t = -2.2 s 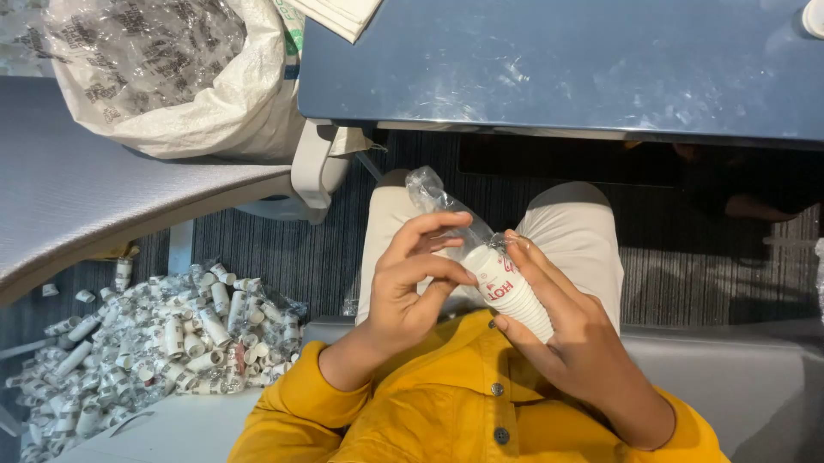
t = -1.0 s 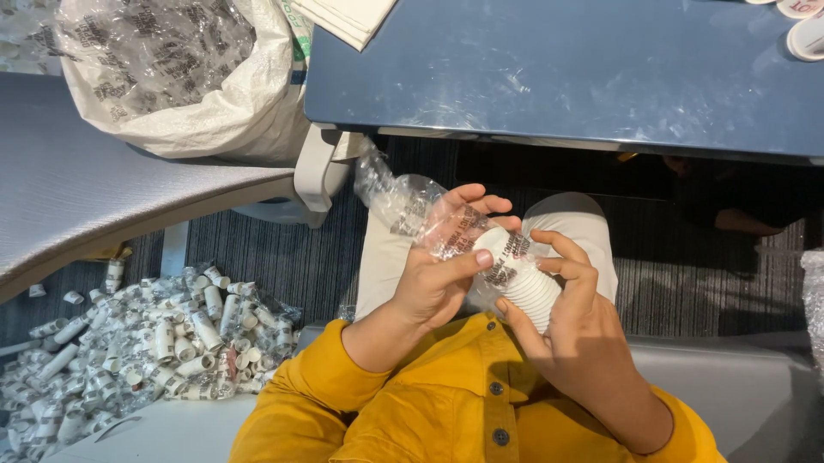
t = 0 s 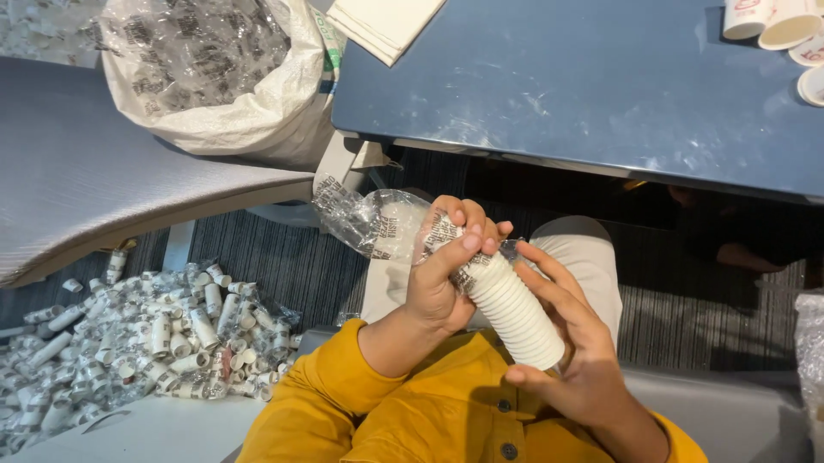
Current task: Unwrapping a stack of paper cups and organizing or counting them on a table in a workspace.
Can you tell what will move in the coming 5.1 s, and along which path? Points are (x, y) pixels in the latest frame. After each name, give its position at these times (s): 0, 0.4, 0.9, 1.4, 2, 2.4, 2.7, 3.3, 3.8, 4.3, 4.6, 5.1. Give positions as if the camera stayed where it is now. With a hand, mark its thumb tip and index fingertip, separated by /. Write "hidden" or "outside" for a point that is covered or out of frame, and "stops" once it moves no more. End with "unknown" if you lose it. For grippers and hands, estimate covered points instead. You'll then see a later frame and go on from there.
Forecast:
stack of white paper cups: (502, 298) (504, 280) (503, 274) (511, 261) (486, 276) (481, 252) (489, 251) (524, 232) (491, 220) (438, 199) (451, 211) (444, 208)
clear printed plastic sleeve: (402, 229) (409, 245) (429, 199) (492, 183) (450, 232) (459, 206) (475, 202) (527, 237) (501, 233) (449, 213) (451, 211) (441, 205)
left hand: (476, 238)/(459, 221) (503, 272)/(491, 241) (469, 257)/(493, 186) (508, 288)/(504, 282) (443, 226)/(450, 174) (509, 242)/(481, 193) (507, 243)/(495, 194) (577, 349)/(548, 252) (527, 232)/(516, 199) (446, 186)/(449, 174) (467, 208)/(468, 187) (471, 213)/(463, 186)
right hand: (494, 366)/(516, 273) (550, 297)/(541, 270) (537, 300)/(533, 265) (552, 289)/(549, 266) (527, 307)/(531, 284) (530, 352)/(531, 280) (500, 294)/(537, 279) (562, 257)/(565, 239) (537, 250)/(550, 258) (486, 301)/(526, 270) (495, 260)/(511, 253) (481, 291)/(490, 253)

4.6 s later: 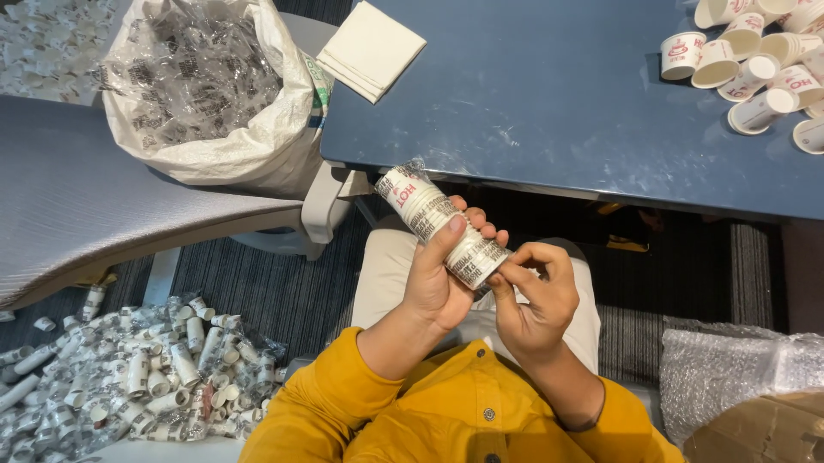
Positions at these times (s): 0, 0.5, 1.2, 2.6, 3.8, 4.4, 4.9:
stack of white paper cups: (442, 228) (436, 224) (473, 257) outside outside outside hidden
clear printed plastic sleeve: (442, 228) (434, 221) (469, 254) outside outside outside hidden
large cardboard box of cups: (765, 432) (765, 432) (765, 432) (765, 432) outside outside outside
left hand: (458, 221)/(459, 204) (463, 224)/(455, 202) (500, 293)/(508, 228) (468, 242)/(488, 250) (470, 236)/(486, 254) (483, 292)/(506, 269) (475, 295)/(493, 265)
right hand: (482, 271)/(497, 264) (470, 298)/(479, 261) (525, 310)/(547, 268) outside outside outside (753, 273)/(798, 239)

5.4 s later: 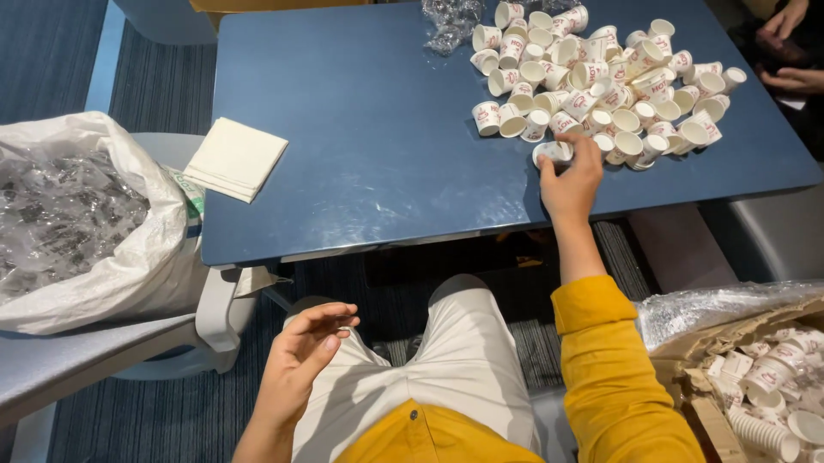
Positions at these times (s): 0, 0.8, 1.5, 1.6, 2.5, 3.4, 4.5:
white paper cup with red print: (554, 153) (557, 152) (393, 142) (369, 148) (377, 180) (373, 188) (373, 188)
white paper cup with red print: (487, 118) (487, 118) (487, 118) (487, 118) (487, 118) (491, 121) (467, 120)
left hand: (336, 335)/(343, 307) (542, 152)/(541, 153) (379, 142)/(384, 147) (353, 147)/(360, 151) (387, 185)/(379, 161) (335, 149)/(332, 139) (336, 145)/(337, 136)
right hand: (540, 157)/(557, 136) (563, 151)/(581, 136) (548, 165)/(563, 141) (515, 169)/(525, 150) (386, 176)/(379, 166) (482, 135)/(503, 107) (477, 118)/(480, 98)

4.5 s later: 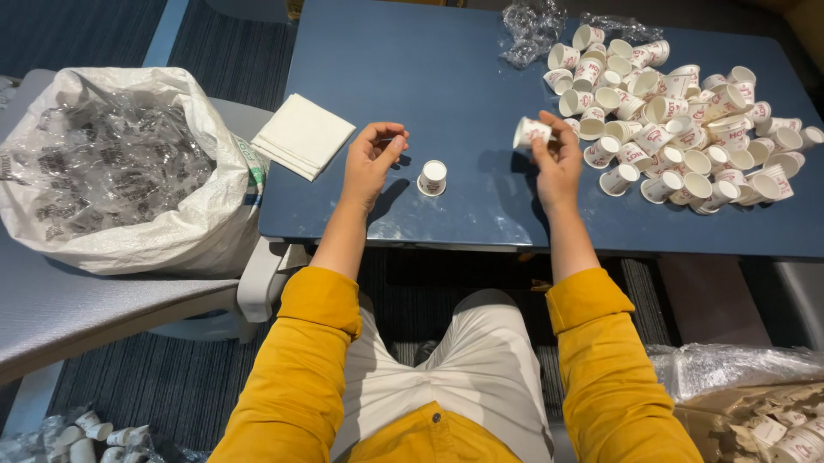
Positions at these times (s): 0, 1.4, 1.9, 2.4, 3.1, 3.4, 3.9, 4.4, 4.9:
white paper cup with red print: (530, 135) (433, 159) (432, 173) (428, 178) (428, 178) (428, 178) (428, 178) hidden hidden
white paper cup with red print: (576, 142) (576, 142) (576, 142) (569, 140) (484, 132) (449, 142) (434, 149) (432, 165) (430, 174)
left hand: (401, 136)/(402, 128) (427, 165)/(428, 147) (431, 176)/(430, 172) (413, 149)/(418, 148) (412, 143)/(413, 126) (426, 159)/(430, 134) (428, 162)/(429, 129) (430, 168)/(433, 140) (421, 173)/(422, 170)
right hand: (540, 135)/(546, 116) (443, 160)/(444, 150) (437, 176)/(438, 174) (550, 140)/(577, 121) (488, 139)/(504, 117) (451, 151)/(465, 135) (444, 157)/(453, 149) (441, 166)/(438, 148) (441, 179)/(431, 162)

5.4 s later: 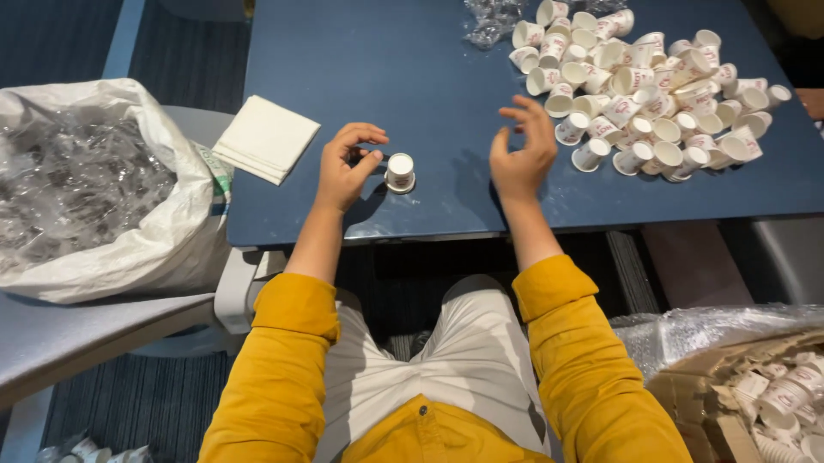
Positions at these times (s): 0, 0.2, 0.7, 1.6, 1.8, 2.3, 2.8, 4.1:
white paper cup with red print: (572, 129) (566, 130) (555, 129) (409, 132) (400, 140) (398, 153) (394, 159) (386, 166)
left hand: (379, 154)/(385, 143) (380, 152)/(385, 144) (376, 147)/(379, 141) (388, 149)/(387, 130) (389, 153)/(387, 135) (391, 158)/(388, 148) (387, 156)/(389, 145) (356, 143)/(371, 135)
right hand: (502, 131)/(495, 117) (552, 130)/(569, 105) (545, 133)/(567, 118) (417, 127)/(423, 116) (412, 134)/(411, 124) (404, 159)/(403, 134) (398, 163)/(400, 130) (520, 119)/(544, 86)

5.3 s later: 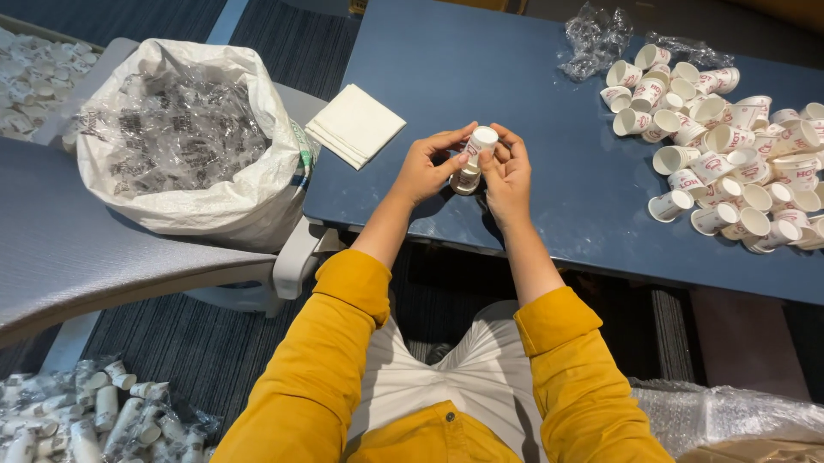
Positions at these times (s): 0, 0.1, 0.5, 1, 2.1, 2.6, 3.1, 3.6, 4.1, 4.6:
white paper cup with red print: (480, 145) (484, 145) (502, 137) (483, 147) (474, 166) (465, 170) (466, 171) (465, 170) stops
white paper cup with red print: (669, 205) (669, 205) (669, 205) (669, 205) (669, 205) (669, 205) (670, 198) (671, 196) (530, 158) (482, 154)
left hand: (468, 158)/(475, 125) (469, 160)/(475, 124) (472, 180)/(478, 125) (473, 158)/(479, 130) (469, 167)/(473, 161) (462, 160)/(466, 154) (457, 155)/(463, 143) (458, 147)/(464, 137) (454, 146)/(454, 136) (467, 170)/(471, 145)
right hand: (485, 149)/(494, 128) (487, 147)/(498, 125) (513, 137)/(515, 116) (493, 149)/(499, 124) (486, 167)/(483, 161) (481, 170)/(480, 164) (653, 192)/(694, 184) (655, 200)/(681, 190) (533, 160)/(550, 139) (483, 163)/(492, 137)

